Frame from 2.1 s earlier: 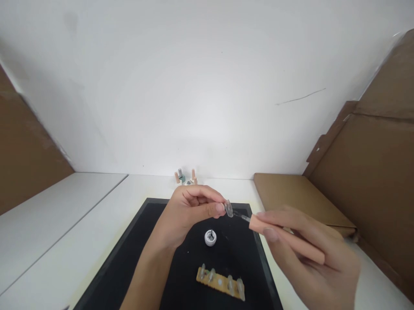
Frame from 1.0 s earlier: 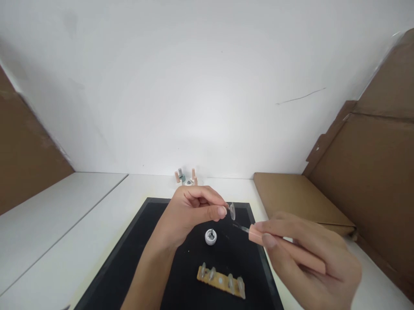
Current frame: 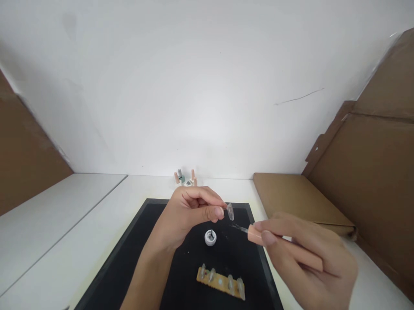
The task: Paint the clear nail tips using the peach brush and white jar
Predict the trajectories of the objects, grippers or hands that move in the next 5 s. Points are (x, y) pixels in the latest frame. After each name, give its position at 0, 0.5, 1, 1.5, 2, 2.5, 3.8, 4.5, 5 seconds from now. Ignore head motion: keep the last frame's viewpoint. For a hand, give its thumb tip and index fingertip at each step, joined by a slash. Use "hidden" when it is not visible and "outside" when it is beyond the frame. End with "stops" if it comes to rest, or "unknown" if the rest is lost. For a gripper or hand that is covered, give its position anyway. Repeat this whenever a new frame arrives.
peach nail brush: (281, 247) (280, 247) (280, 247) (279, 247) (277, 247) (272, 244) (279, 249) (280, 247) (275, 242)
clear nail tip on a small metal stand: (230, 211) (231, 213) (232, 215) (229, 215) (229, 216) (227, 220) stops

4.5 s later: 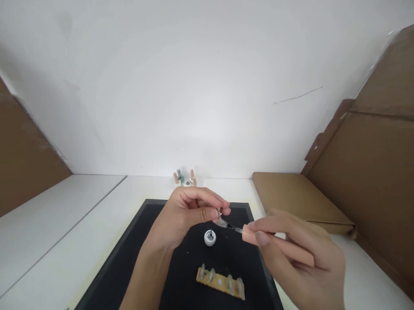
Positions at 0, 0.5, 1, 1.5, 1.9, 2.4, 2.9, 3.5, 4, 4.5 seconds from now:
peach nail brush: (274, 245) (269, 240) (271, 240) (272, 235) (274, 236) (268, 235) (271, 240) (273, 233) (273, 242) (277, 238)
right hand: (260, 227)/(253, 240) (254, 230)/(247, 234) (256, 228)/(251, 229) (258, 227)/(252, 227) (258, 225)/(253, 223) (255, 225)/(250, 227) (256, 225)/(251, 233) (258, 224)/(254, 226) (259, 227)/(251, 235) (260, 225)/(254, 229)

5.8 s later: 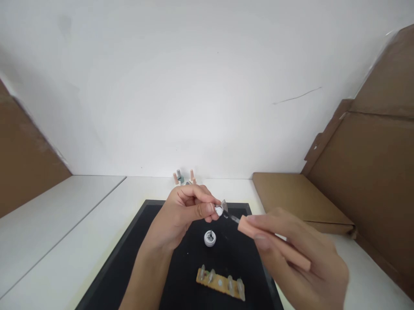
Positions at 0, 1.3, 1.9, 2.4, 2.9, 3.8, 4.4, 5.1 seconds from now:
peach nail brush: (270, 242) (265, 245) (274, 249) (269, 243) (266, 251) (267, 254) (269, 246) (268, 248)
clear nail tip on a small metal stand: (224, 208) (222, 209) (219, 210) (217, 211) (215, 214) (217, 218) (218, 222) (220, 216)
left hand: (221, 206)/(214, 206) (221, 205)/(214, 204) (222, 205)/(214, 202) (222, 204)/(213, 201) (223, 207)/(214, 203) (221, 209)/(212, 207) (220, 214)/(213, 210) (225, 207)/(223, 208)
right hand: (258, 231)/(249, 231) (255, 232)/(246, 237) (259, 232)/(249, 236) (255, 232)/(246, 231) (253, 235)/(243, 239) (252, 236)/(245, 246) (256, 232)/(249, 233) (254, 237)/(243, 237)

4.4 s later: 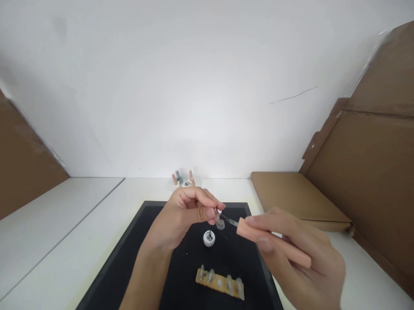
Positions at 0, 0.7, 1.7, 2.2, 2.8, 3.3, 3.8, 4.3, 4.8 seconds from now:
peach nail brush: (270, 242) (269, 244) (274, 233) (274, 217) (259, 220) (254, 227) (253, 229) (254, 223) (255, 232)
clear nail tip on a small metal stand: (219, 220) (220, 214) (215, 224) (219, 208) (223, 206) (222, 208) (221, 200) (222, 203) (220, 198)
left hand: (221, 212)/(214, 209) (226, 205)/(223, 206) (224, 211)/(222, 218) (223, 198)/(220, 212) (228, 194)/(223, 212) (225, 190)/(222, 208) (222, 184)/(220, 204) (221, 187)/(219, 206) (220, 183)/(218, 201)
right hand: (257, 229)/(250, 229) (255, 234)/(244, 234) (257, 228)/(247, 222) (259, 212)/(256, 207) (245, 216)/(241, 213) (243, 222)/(235, 221) (243, 223)/(232, 223) (244, 218)/(236, 214) (242, 224)/(235, 224)

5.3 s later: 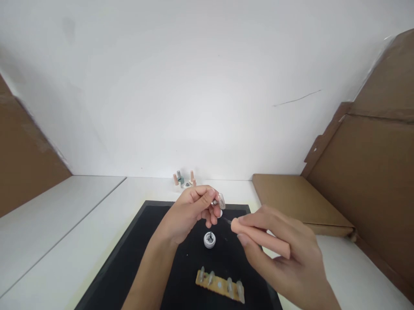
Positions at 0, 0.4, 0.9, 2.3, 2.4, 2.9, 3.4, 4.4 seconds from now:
peach nail brush: (257, 236) (257, 228) (261, 231) (269, 233) (267, 233) (269, 232) (271, 237) (266, 236)
clear nail tip on a small metal stand: (221, 201) (221, 209) (221, 211) (218, 217) (219, 217) (220, 217) (222, 218) (223, 212)
left hand: (223, 189)/(219, 206) (224, 194)/(220, 210) (224, 197)/(220, 213) (225, 203)/(221, 222) (225, 202)/(222, 222) (227, 202)/(220, 221) (226, 201)/(222, 219) (228, 198)/(223, 218)
right hand: (246, 227)/(239, 231) (245, 224)/(238, 219) (246, 225)/(242, 222) (253, 239)/(243, 224) (252, 240)/(240, 230) (256, 239)/(244, 221) (258, 245)/(243, 234) (252, 238)/(241, 232)

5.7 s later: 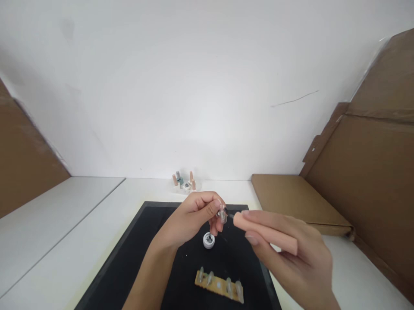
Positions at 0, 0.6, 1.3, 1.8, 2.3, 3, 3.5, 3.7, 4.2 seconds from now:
peach nail brush: (262, 232) (293, 259) hidden outside (410, 274) (367, 257) (354, 254) (350, 258) (324, 259)
clear nail tip on a small metal stand: (223, 215) (209, 200) (225, 286) outside outside (235, 304) stops
left hand: (228, 200)/(224, 219) (207, 195)/(205, 204) outside outside outside outside/(238, 304) outside outside outside/(243, 307)
right hand: (251, 228)/(241, 227) (271, 245)/(268, 256) unknown

